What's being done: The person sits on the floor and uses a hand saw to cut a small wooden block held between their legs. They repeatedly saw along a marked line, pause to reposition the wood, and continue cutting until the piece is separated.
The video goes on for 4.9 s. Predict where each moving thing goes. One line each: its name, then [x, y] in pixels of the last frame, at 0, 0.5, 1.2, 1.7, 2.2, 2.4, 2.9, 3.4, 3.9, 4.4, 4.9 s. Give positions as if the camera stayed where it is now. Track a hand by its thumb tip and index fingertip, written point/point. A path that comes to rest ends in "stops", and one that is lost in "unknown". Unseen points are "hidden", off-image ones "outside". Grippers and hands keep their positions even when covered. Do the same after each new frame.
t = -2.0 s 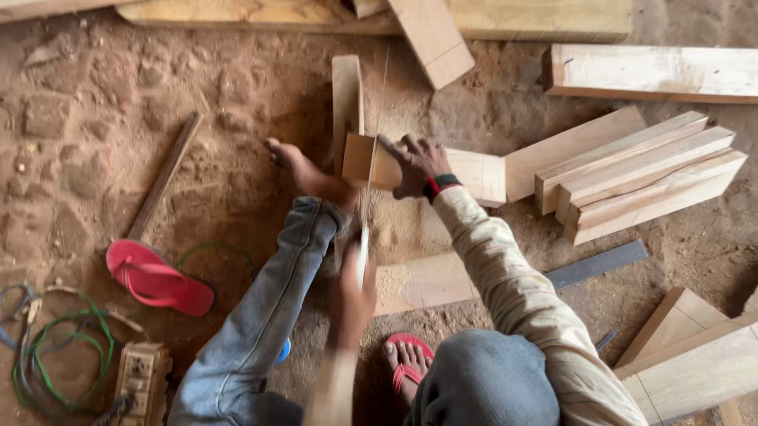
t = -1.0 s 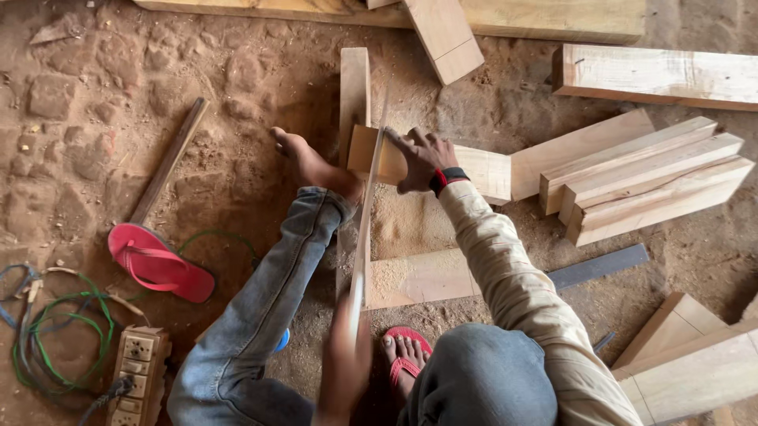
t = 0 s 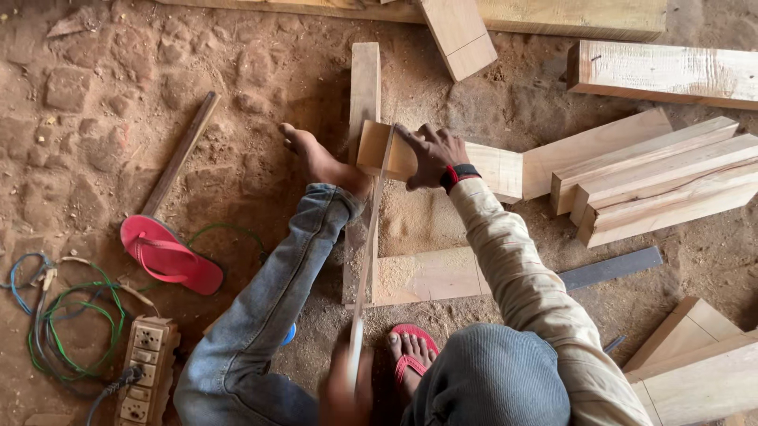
hand saw with white handle: [372, 243] [371, 240] [373, 228] [393, 116] [376, 205] [395, 118] [377, 202] [369, 251] [388, 152] [389, 156] [369, 249]
left hand: [364, 337]/[360, 317] [363, 341]/[353, 314] [336, 198]/[321, 178] [387, 211]/[378, 190] [367, 299]/[365, 283] [390, 205]/[378, 178] [372, 297]/[367, 280] [358, 365]/[345, 337] [383, 239]/[371, 212] [383, 239]/[375, 217] [324, 139]/[310, 135]

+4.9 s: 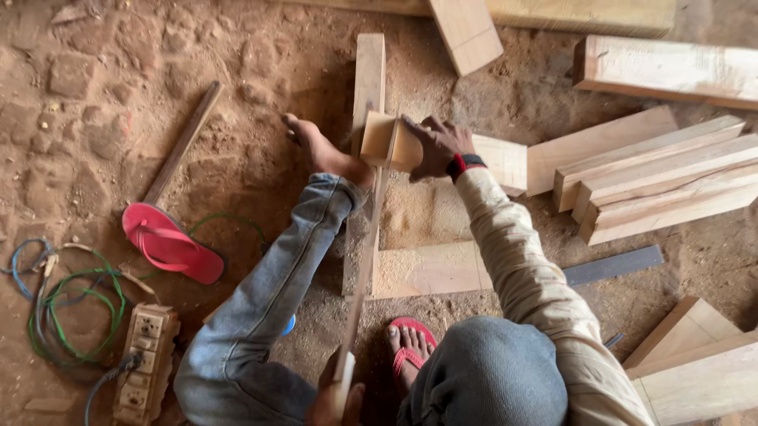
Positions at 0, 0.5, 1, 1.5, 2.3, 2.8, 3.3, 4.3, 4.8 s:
hand saw with white handle: [371, 243] [397, 127] [374, 237] [381, 185] [370, 230] [395, 126] [384, 171] [381, 196] [387, 128]
left hand: [328, 131]/[314, 127] [386, 184]/[373, 157] [361, 329]/[352, 305] [345, 141]/[335, 132] [298, 125]/[317, 133] [386, 202]/[375, 181] [370, 189]/[358, 171] [327, 127]/[324, 133] [374, 160]/[358, 154]
right hand: [412, 184]/[405, 115] [412, 185]/[408, 117] [411, 185]/[407, 117] [410, 183]/[405, 114] [409, 183]/[406, 116] [411, 180]/[406, 113] [411, 180]/[407, 114] [412, 179]/[408, 111] [397, 159]/[394, 112]

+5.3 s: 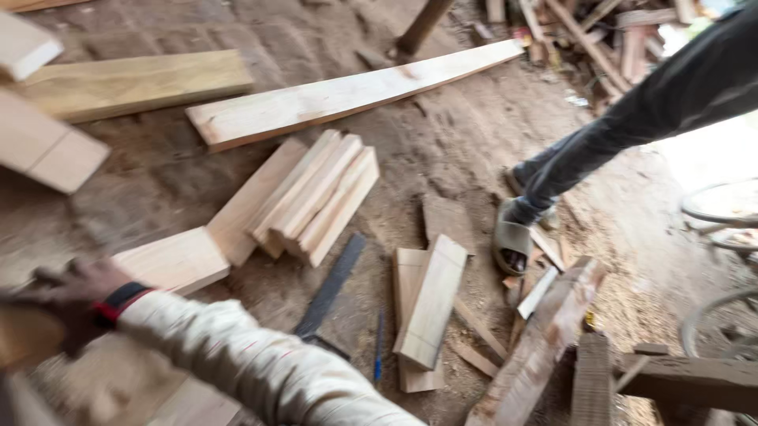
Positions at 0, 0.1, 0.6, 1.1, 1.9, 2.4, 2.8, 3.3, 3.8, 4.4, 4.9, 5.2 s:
hand saw with white handle: outside outside outside [9, 399] outside hidden hidden hidden hidden hidden outside outside
small wooden block with pencil lines: [112, 288] [89, 296] [93, 293] [92, 291] [95, 291] [95, 291] [96, 291] [98, 291] [96, 289] [92, 284] stops
right hand: [52, 391]/outside [49, 391]/outside [72, 358]/outside [71, 353]/outside [70, 356]/outside [67, 362]/outside [66, 358]/outside [73, 356]/outside [69, 358]/outside [61, 354]/outside [56, 349]/outside [63, 336]/[9, 267]

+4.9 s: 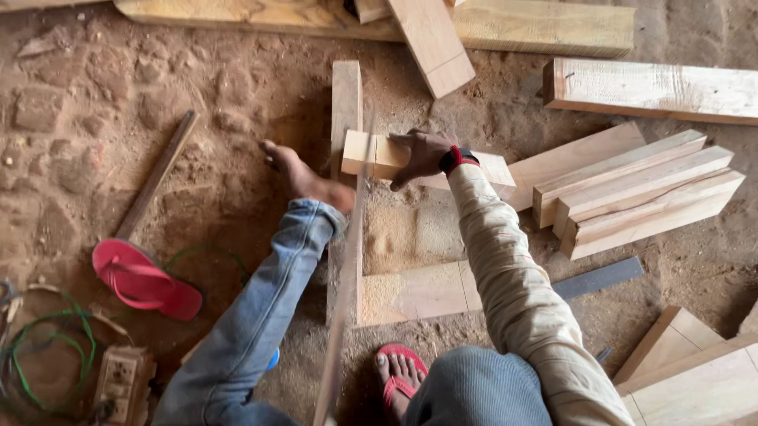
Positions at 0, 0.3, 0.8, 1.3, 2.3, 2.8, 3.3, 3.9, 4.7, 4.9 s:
hand saw with white handle: [348, 278] [257, 231] [267, 252] [277, 239] [360, 244] [364, 229] [380, 150] [374, 185] [327, 218] [329, 221]
small wooden block with pencil lines: [426, 164] [424, 166] [428, 195] [426, 201] [425, 169] [427, 174] stops
left hand: [256, 157]/[277, 156] [275, 254]/[268, 237] [311, 395]/[281, 375] [322, 393]/[291, 375] [347, 370]/[337, 344] [357, 335]/[351, 315] [366, 195]/[334, 170] [361, 192]/[315, 169] [273, 154]/[266, 161] [317, 173]/[264, 159]
right hand: [392, 196]/[389, 136] [394, 192]/[392, 134] [409, 201]/[418, 172] [411, 208]/[417, 188] [399, 186]/[389, 123] [404, 194]/[388, 139] [406, 199]/[390, 139] [404, 195]/[390, 134] [400, 208]/[391, 135] [394, 206]/[400, 128]

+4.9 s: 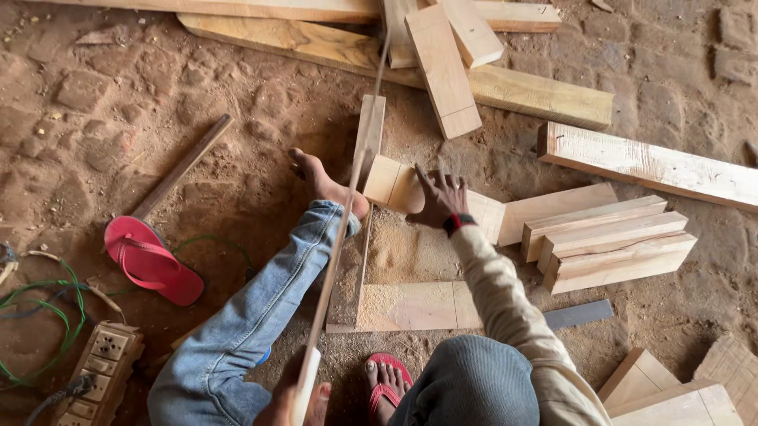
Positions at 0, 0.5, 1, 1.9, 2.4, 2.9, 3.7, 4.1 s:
hand saw with white handle: [345, 225] [350, 267] [352, 225] [362, 248] [363, 248] [365, 254] [388, 214] [396, 193]
small wooden block with pencil lines: [434, 200] [436, 203] [484, 171] [435, 206] [436, 207] [426, 225] stops
left hand: [343, 181]/[296, 163] [342, 167]/[293, 151] [337, 272]/[301, 252] [341, 369]/[329, 346] [342, 371]/[329, 342] [348, 363]/[338, 335] [367, 303]/[362, 280] [376, 275]/[368, 251]
right hand: [401, 223]/[416, 156] [413, 208]/[429, 177] [478, 165]/[493, 167] [417, 229]/[419, 232] [402, 228]/[403, 161] [399, 243]/[400, 178] [395, 243]/[399, 186] [394, 245]/[397, 187]

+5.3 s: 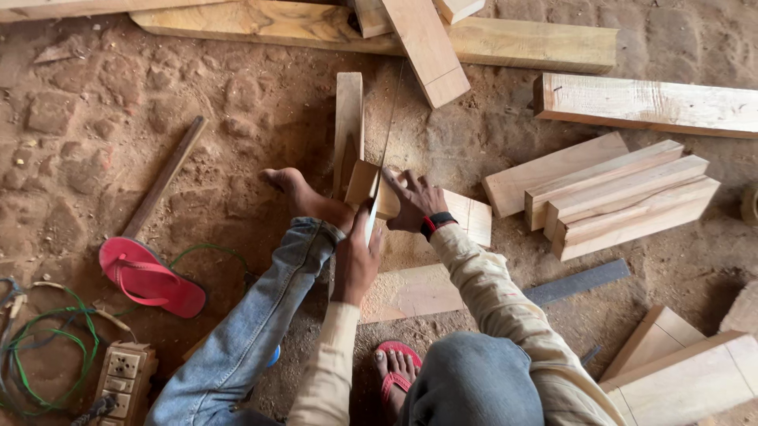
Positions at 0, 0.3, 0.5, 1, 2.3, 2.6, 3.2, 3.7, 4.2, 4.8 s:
hand saw with white handle: [384, 160] [359, 268] [365, 238] [360, 268] [362, 242] [357, 261] [351, 278] [380, 175] [358, 277] [380, 171]
left hand: [377, 231]/[364, 208] [299, 173]/[284, 168] [321, 188]/[300, 174] [318, 174]/[307, 164] [368, 258]/[363, 245] [331, 182]/[324, 174] [327, 179]/[317, 167] [370, 270]/[363, 247] [320, 176]/[313, 169] [373, 239]/[361, 225]

